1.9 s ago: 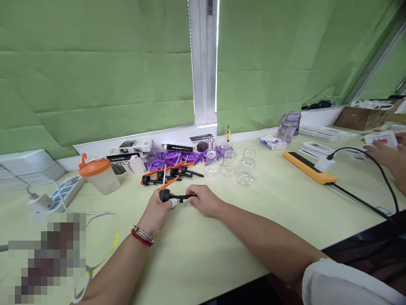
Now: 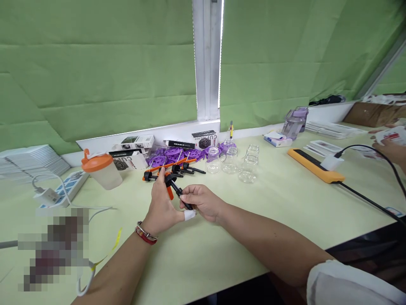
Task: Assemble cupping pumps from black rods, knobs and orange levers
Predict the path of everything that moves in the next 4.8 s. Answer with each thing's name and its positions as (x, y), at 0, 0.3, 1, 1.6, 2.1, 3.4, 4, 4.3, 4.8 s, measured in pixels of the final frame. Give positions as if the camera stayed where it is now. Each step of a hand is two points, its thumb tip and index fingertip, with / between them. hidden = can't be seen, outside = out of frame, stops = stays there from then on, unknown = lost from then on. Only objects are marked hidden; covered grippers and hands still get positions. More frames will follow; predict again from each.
black cupping pump with orange lever: (174, 189) (176, 190) (179, 195) (180, 196) (173, 193) (175, 215) stops
left hand: (188, 209)/(164, 168) (187, 211)/(172, 170) (190, 208)/(179, 175) (192, 207)/(180, 177) (187, 206)/(176, 178) (182, 195)/(190, 202) (183, 196)/(185, 205) (186, 197)/(185, 208) (187, 198)/(184, 209)
right hand: (180, 198)/(182, 198) (178, 198)/(183, 199) (178, 198)/(182, 201) (177, 200)/(180, 204) (185, 188)/(185, 192) (184, 201)/(183, 198) (178, 209)/(180, 204) stops

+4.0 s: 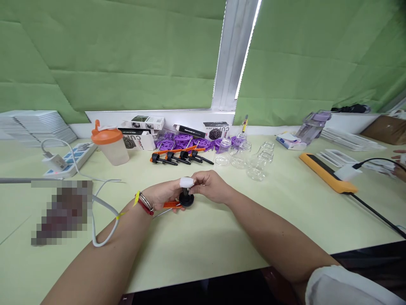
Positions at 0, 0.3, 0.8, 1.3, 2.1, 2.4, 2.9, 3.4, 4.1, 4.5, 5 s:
right hand: (187, 193)/(189, 189) (187, 196)/(188, 191) (188, 196)/(189, 192) (188, 196)/(189, 191) (189, 199)/(188, 191) (189, 201)/(189, 192) (189, 202)/(188, 191) (189, 204)/(188, 191) (188, 199)/(192, 190) stops

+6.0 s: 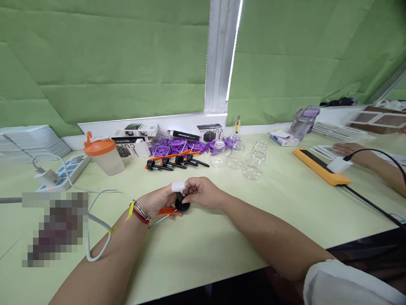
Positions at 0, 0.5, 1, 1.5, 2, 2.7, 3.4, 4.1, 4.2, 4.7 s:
black cupping pump with orange lever: (180, 204) (180, 204) (180, 204) (180, 205) (179, 206) (180, 205) (180, 190) (182, 176) (182, 177) (179, 178)
left hand: (186, 185)/(188, 199) (186, 183)/(187, 200) (186, 184)/(187, 201) (185, 182)/(189, 198) (183, 184)/(187, 202) (179, 177)/(187, 200) (170, 166)/(193, 175) (168, 194)/(186, 166) (172, 197)/(186, 166) (176, 170)/(174, 168)
right hand: (183, 203)/(185, 195) (182, 203)/(184, 196) (182, 204)/(185, 197) (182, 203)/(185, 197) (181, 203)/(182, 195) (181, 202)/(181, 195) (183, 190)/(175, 179) (182, 189)/(170, 183) (183, 187)/(172, 185) (179, 194)/(178, 197)

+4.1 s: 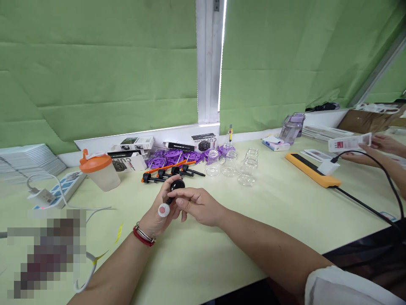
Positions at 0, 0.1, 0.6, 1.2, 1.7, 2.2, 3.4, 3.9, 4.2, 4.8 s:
black cupping pump with orange lever: (176, 189) (177, 190) (174, 190) (171, 190) (134, 181) (129, 188) (137, 184) stops
left hand: (163, 208)/(181, 178) (167, 210)/(181, 178) (171, 183)/(170, 180) (169, 184)/(166, 177) (140, 182)/(129, 176) (131, 187)/(126, 182) (142, 190)/(136, 183) stops
right hand: (177, 201)/(165, 196) (178, 199)/(167, 198) (174, 207)/(174, 209) (187, 197)/(177, 197) (188, 196)/(182, 185) (187, 199)/(181, 190) stops

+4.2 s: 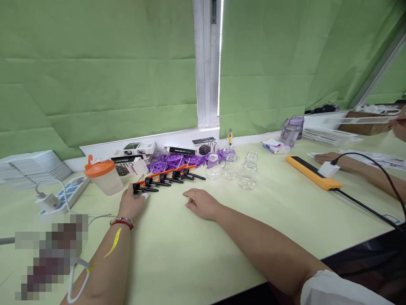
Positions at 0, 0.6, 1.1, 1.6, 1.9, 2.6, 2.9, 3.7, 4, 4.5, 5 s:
right hand: (188, 204)/(182, 196) (188, 204)/(182, 197) (188, 205)/(182, 196) (188, 204)/(182, 197) (188, 205)/(182, 197) (188, 205)/(182, 197) (188, 205)/(182, 197) (188, 205)/(182, 197) (188, 205)/(182, 197) (184, 212)/(181, 201) unknown

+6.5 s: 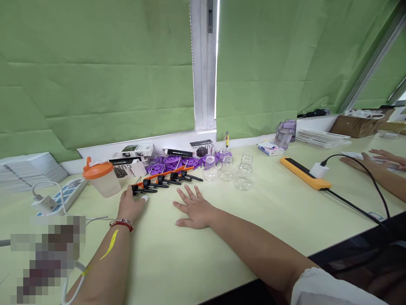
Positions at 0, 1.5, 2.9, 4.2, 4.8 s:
black cupping pump with orange lever: (139, 189) hidden (132, 191) (130, 222) (131, 219)
bunch of black and orange cupping pumps: (170, 178) (168, 177) (165, 179) (176, 202) (176, 200)
left hand: (146, 195)/(130, 185) (160, 190)/(156, 180) (158, 189)/(161, 177) (163, 215)/(165, 197) (165, 211)/(165, 196)
right hand: (176, 226)/(173, 202) (179, 186)/(178, 176) (177, 190)/(171, 182) (190, 214)/(182, 202) (193, 204)/(184, 195)

